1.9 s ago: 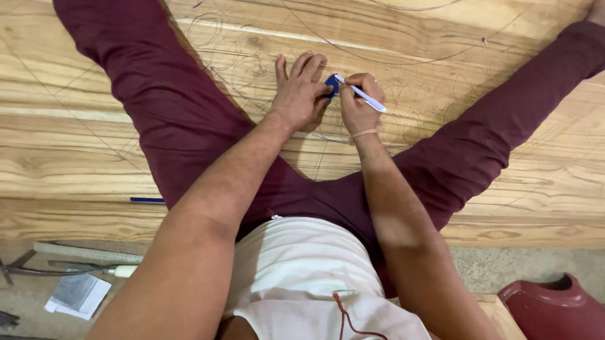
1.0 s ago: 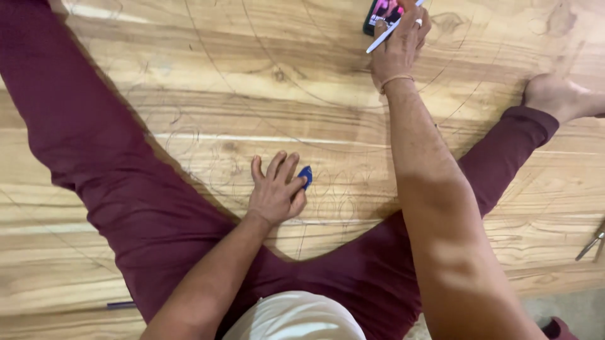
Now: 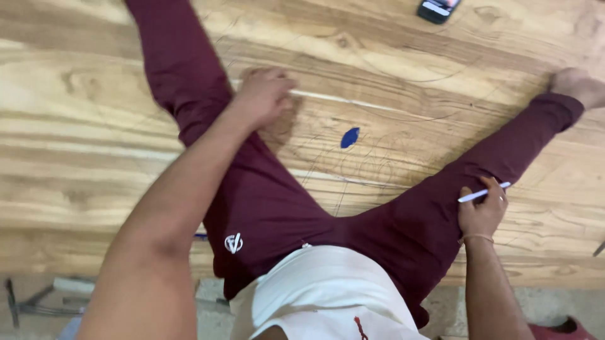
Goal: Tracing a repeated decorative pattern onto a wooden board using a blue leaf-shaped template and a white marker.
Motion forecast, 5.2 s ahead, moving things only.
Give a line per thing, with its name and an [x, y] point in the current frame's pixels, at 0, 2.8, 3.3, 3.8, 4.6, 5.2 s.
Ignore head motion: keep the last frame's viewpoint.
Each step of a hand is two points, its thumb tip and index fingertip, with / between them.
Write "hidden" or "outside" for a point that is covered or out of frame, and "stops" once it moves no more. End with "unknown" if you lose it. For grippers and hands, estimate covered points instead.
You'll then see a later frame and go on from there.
white marker pen: [484, 192] hidden hidden [473, 0] [440, 81] [415, 139]
black smartphone: [440, 7] outside outside outside outside outside
left hand: [287, 100]/[294, 84] [331, 121]/[327, 112] [328, 122]/[323, 113] [330, 127]/[326, 114] [323, 135]/[325, 117] [325, 135]/[326, 114]
right hand: [464, 190]/[484, 178] outside unknown

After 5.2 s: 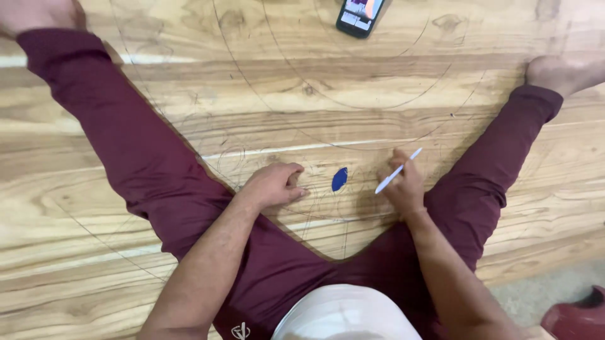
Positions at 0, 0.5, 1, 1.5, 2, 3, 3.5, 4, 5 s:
blue leaf-shaped template: [339, 178] [343, 175] [318, 176] [316, 173] [316, 172] [313, 169] [324, 165] [331, 167] [330, 173]
white marker pen: [398, 171] [392, 169] [387, 173] [382, 173] [382, 173] [382, 171] [385, 168] stops
left hand: [305, 195]/[301, 168] [359, 221]/[349, 184] [283, 187]/[286, 167] [311, 177]/[317, 164] [314, 174]/[319, 162] [309, 171]/[315, 158] [323, 173]/[324, 159] [330, 177]/[329, 165] [328, 175]/[332, 166]
right hand: [380, 171]/[394, 156] [373, 176]/[390, 160] [369, 177]/[387, 158] [368, 177]/[379, 158] [368, 178]/[380, 158] [367, 177]/[376, 161] [371, 173]/[380, 157] stops

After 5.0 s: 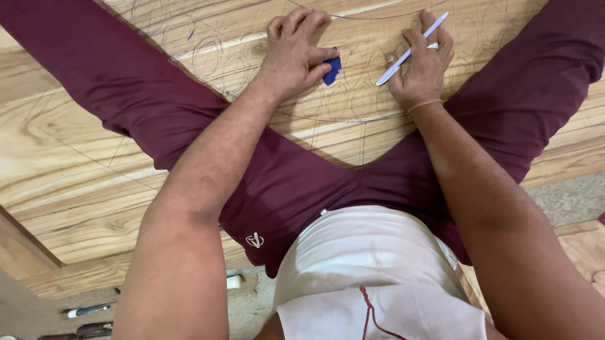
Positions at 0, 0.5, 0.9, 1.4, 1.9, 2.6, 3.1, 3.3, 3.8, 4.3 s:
white marker pen: [412, 49] [413, 49] [412, 50] [413, 50] [413, 50] [374, 68] [367, 71] [366, 73] [367, 85] [364, 88]
right hand: [393, 59]/[405, 35] [392, 58]/[405, 36] [392, 59]/[405, 35] [393, 59]/[406, 35] [392, 60]/[405, 35] [357, 63]/[355, 51] [353, 63]/[351, 55] [354, 65]/[351, 60] [356, 74]/[353, 70] [349, 85]/[348, 81]

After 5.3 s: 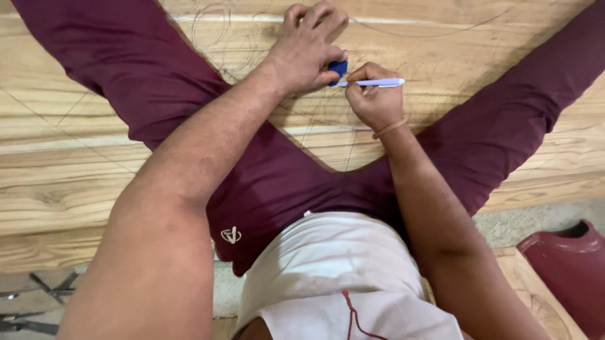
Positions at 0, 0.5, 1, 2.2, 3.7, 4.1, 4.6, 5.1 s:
blue leaf-shaped template: [337, 70] [337, 71] [334, 73] [337, 73] [337, 71] [337, 71] [334, 68] [321, 56]
white marker pen: [372, 83] [369, 90] [366, 89] [368, 86] [368, 83] [375, 79] [389, 83] [389, 84]
left hand: [337, 86]/[338, 64] [335, 85]/[335, 66] [334, 69]/[338, 65] [330, 71]/[334, 66] [327, 91]/[341, 52] [333, 95]/[334, 77] [328, 88]/[331, 71] [314, 66]/[325, 45]
right hand: [353, 82]/[352, 82] [348, 91]/[346, 92] [344, 82]/[344, 80] [343, 81]/[345, 79] [351, 71]/[352, 68] [355, 66]/[358, 63] [368, 67]/[372, 63] [369, 72]/[372, 68]

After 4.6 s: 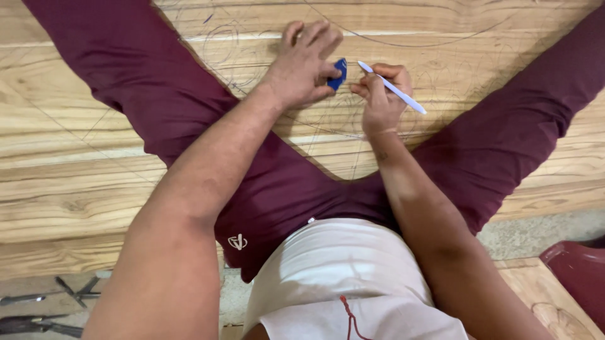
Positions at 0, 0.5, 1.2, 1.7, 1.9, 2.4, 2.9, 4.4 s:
blue leaf-shaped template: [337, 75] [325, 64] [324, 68] stops
white marker pen: [392, 88] [392, 89] [392, 88] [392, 89] [392, 89] [391, 90] [389, 95] [344, 102]
left hand: [332, 95]/[335, 78] [318, 74]/[329, 54] [318, 79]/[328, 59] [317, 83]/[326, 60] [317, 82]/[325, 60] [315, 74]/[325, 60] [307, 81]/[324, 62] [314, 85]/[321, 62]
right hand: [372, 73]/[375, 69] [373, 78]/[375, 74] [372, 78]/[374, 74] [372, 79]/[375, 75] [372, 79]/[375, 76] [371, 80]/[372, 77] [368, 80]/[369, 76] [337, 100]/[330, 81]

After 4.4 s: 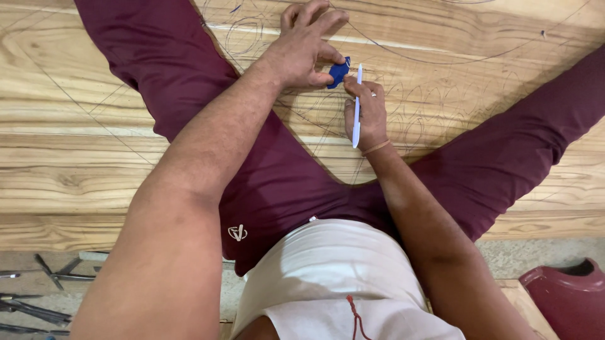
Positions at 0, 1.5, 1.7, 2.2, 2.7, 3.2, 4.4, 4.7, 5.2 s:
white marker pen: [357, 106] [372, 88] [371, 89] [372, 87] [372, 85] [372, 86] [374, 91] [376, 89] [364, 88]
right hand: [350, 103]/[347, 84] [358, 73]/[359, 63] [359, 74]/[358, 67] [358, 74]/[359, 65] [357, 71]/[357, 64] [357, 71]/[358, 66] [356, 83]/[355, 83] [358, 84]/[355, 82] [346, 87]/[344, 87]

